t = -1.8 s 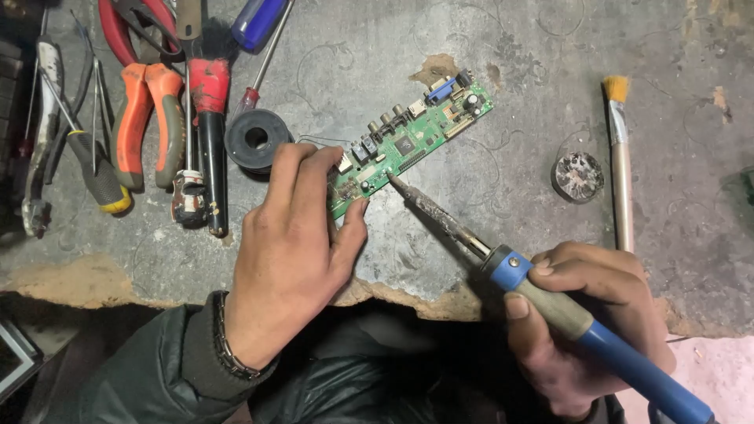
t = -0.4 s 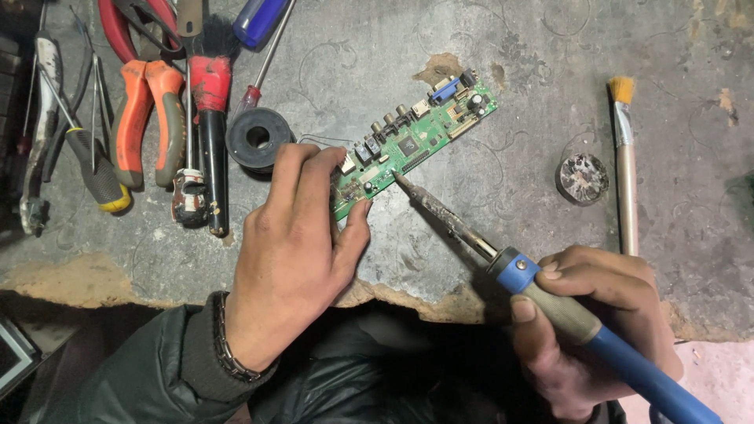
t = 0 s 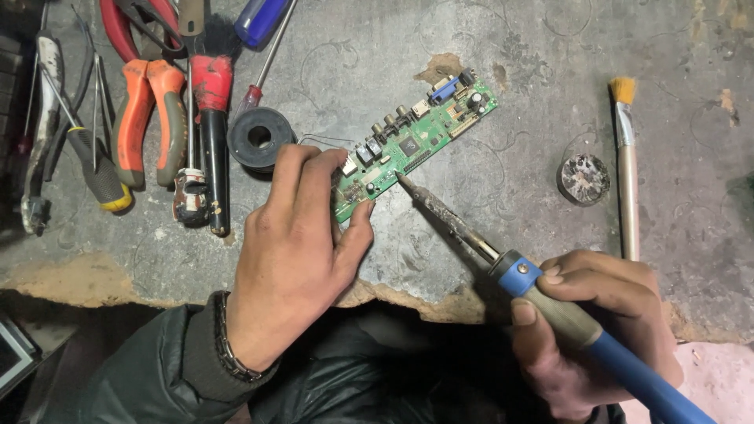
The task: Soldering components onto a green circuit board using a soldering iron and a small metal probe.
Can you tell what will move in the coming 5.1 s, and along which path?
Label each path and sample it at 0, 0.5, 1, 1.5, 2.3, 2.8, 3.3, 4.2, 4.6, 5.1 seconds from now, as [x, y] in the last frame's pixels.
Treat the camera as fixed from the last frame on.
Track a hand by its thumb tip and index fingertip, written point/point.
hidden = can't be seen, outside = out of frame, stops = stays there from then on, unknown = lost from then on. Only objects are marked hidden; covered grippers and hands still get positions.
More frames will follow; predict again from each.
blue-handled soldering iron: [517, 274] [516, 273] [521, 274] [521, 270] [523, 270] [531, 274] [620, 199] [723, 299] [702, 288] [525, 270]
left hand: [366, 205]/[344, 158] [366, 204]/[343, 158] [366, 205]/[344, 158] [367, 206]/[345, 158] [367, 202]/[345, 153] [365, 202]/[345, 151] [362, 198]/[340, 153] [362, 198]/[339, 148] [364, 198]/[342, 149] [372, 203]/[345, 143]
right hand: [524, 300]/[557, 289] [523, 297]/[556, 285] [533, 300]/[568, 284] [532, 288]/[560, 283] [528, 283]/[563, 280] [542, 288]/[569, 284] [594, 221]/[611, 209] [732, 324]/[743, 301] [687, 275]/[714, 319] [537, 283]/[565, 279]

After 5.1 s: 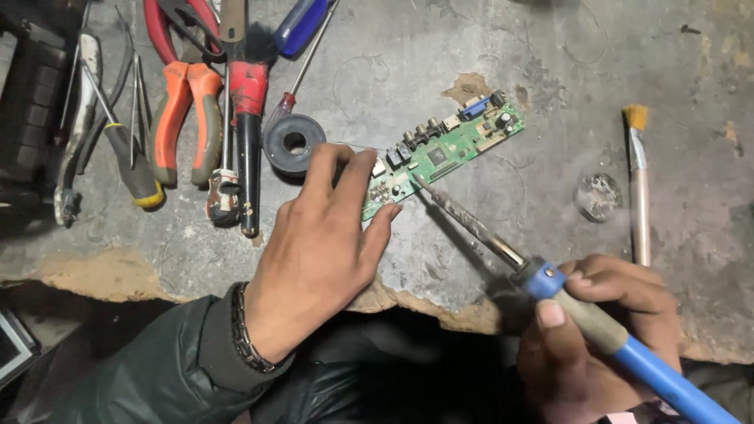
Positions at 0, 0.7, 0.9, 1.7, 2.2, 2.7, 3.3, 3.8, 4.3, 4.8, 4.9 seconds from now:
blue-handled soldering iron: [543, 281] [533, 284] [532, 283] [531, 282] [545, 289] [530, 284] [528, 283] [527, 285] [572, 300] [525, 302] [516, 300]
green circuit board: [432, 158] [425, 153] [424, 152] [426, 152] [426, 152] [426, 151] [426, 152] [426, 153] [418, 144] [423, 148] [423, 149]
left hand: [398, 210]/[375, 152] [384, 202]/[365, 147] [385, 201]/[364, 148] [384, 199]/[365, 147] [382, 200]/[366, 149] [385, 200]/[365, 149] [385, 200]/[365, 149] [384, 200]/[366, 150] [381, 197]/[358, 151] stops
right hand: [555, 294]/[581, 292] [543, 298]/[569, 295] [541, 297]/[566, 293] [538, 296]/[565, 292] [556, 300]/[579, 302] [540, 298]/[566, 296] [538, 301]/[565, 293] [536, 303]/[564, 295] [592, 318]/[609, 320] [530, 315]/[560, 322] [523, 321]/[554, 322]

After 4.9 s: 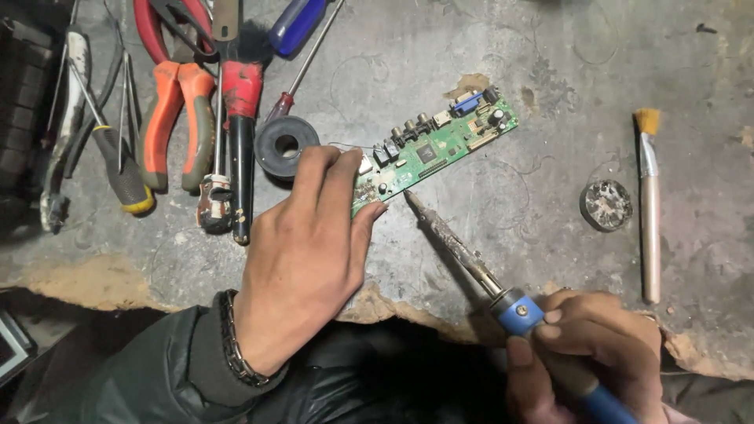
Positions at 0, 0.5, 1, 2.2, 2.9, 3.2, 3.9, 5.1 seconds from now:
blue-handled soldering iron: [520, 314] [519, 306] [591, 265] [565, 262] [570, 264] [561, 259] stops
green circuit board: [423, 155] [427, 160] [432, 163] stops
right hand: [526, 336]/[559, 339] [528, 335]/[561, 328] [612, 299]/[649, 278] [584, 284]/[610, 269] [590, 289]/[615, 273] [576, 279]/[604, 265] [577, 280]/[603, 269] [579, 279]/[610, 269]

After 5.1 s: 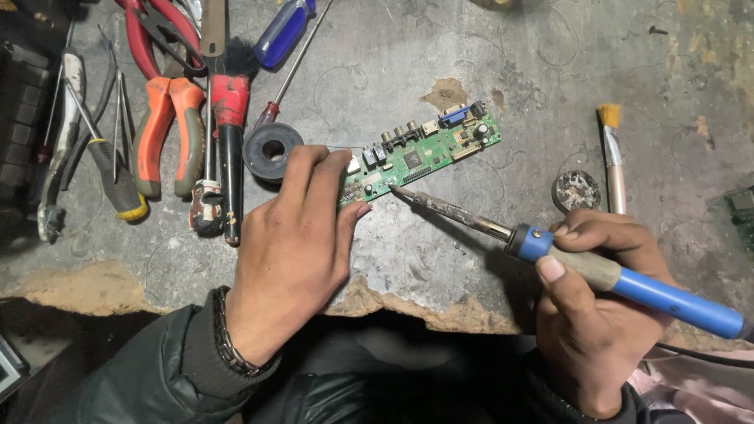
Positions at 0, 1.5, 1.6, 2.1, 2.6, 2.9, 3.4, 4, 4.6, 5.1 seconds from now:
blue-handled soldering iron: [533, 244] [529, 244] [531, 246] [552, 253] [531, 249] [530, 247] [531, 247] [532, 246] stops
right hand: [546, 259]/[574, 248] [545, 261]/[571, 250] [545, 263]/[569, 251] [566, 269]/[595, 259] [545, 266]/[570, 254] [544, 267]/[572, 252] [545, 266]/[571, 254] [545, 265]/[570, 253] [548, 270]/[575, 258] [551, 267]/[576, 257]

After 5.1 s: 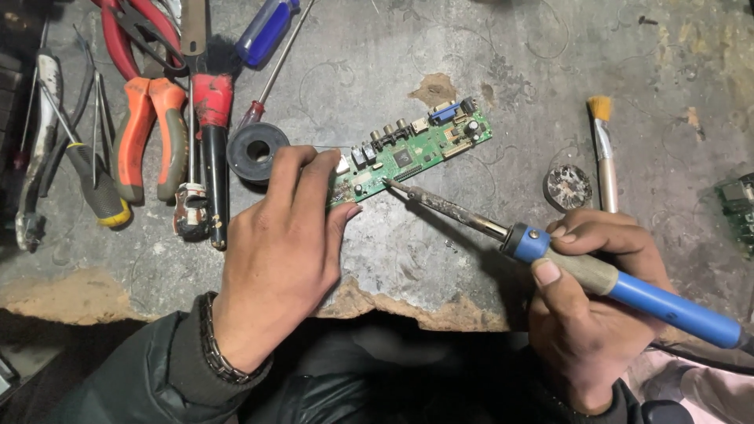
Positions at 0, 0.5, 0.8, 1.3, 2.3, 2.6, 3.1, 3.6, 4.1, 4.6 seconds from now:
blue-handled soldering iron: [529, 244] [535, 253] [527, 253] [547, 253] [527, 250] [521, 248] stops
right hand: [543, 263]/[568, 252] [549, 270]/[575, 261] [544, 267]/[569, 259] [562, 277]/[593, 263] [541, 270]/[571, 256] [536, 265]/[563, 254] [533, 266]/[559, 253] stops

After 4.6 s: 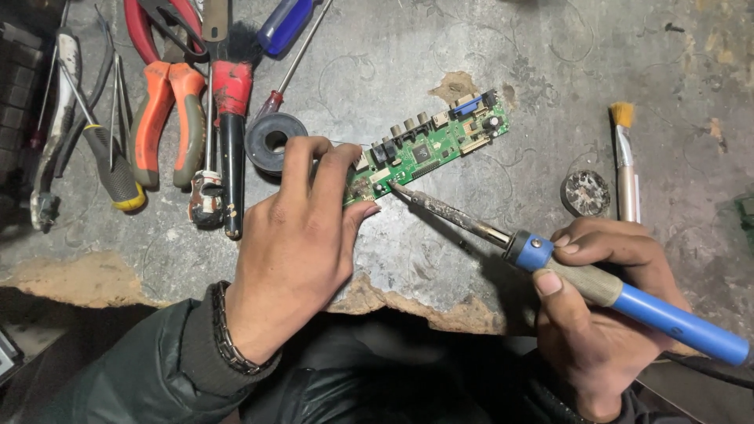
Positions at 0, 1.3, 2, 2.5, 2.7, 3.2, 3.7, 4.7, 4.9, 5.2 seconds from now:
right hand: [547, 269]/[574, 260] [561, 279]/[589, 263] [557, 276]/[581, 266] [551, 272]/[580, 265] [559, 278]/[583, 268] [554, 277]/[582, 267] [547, 274]/[573, 266] [554, 276]/[580, 270] [549, 275]/[574, 271] [546, 274]/[575, 267]

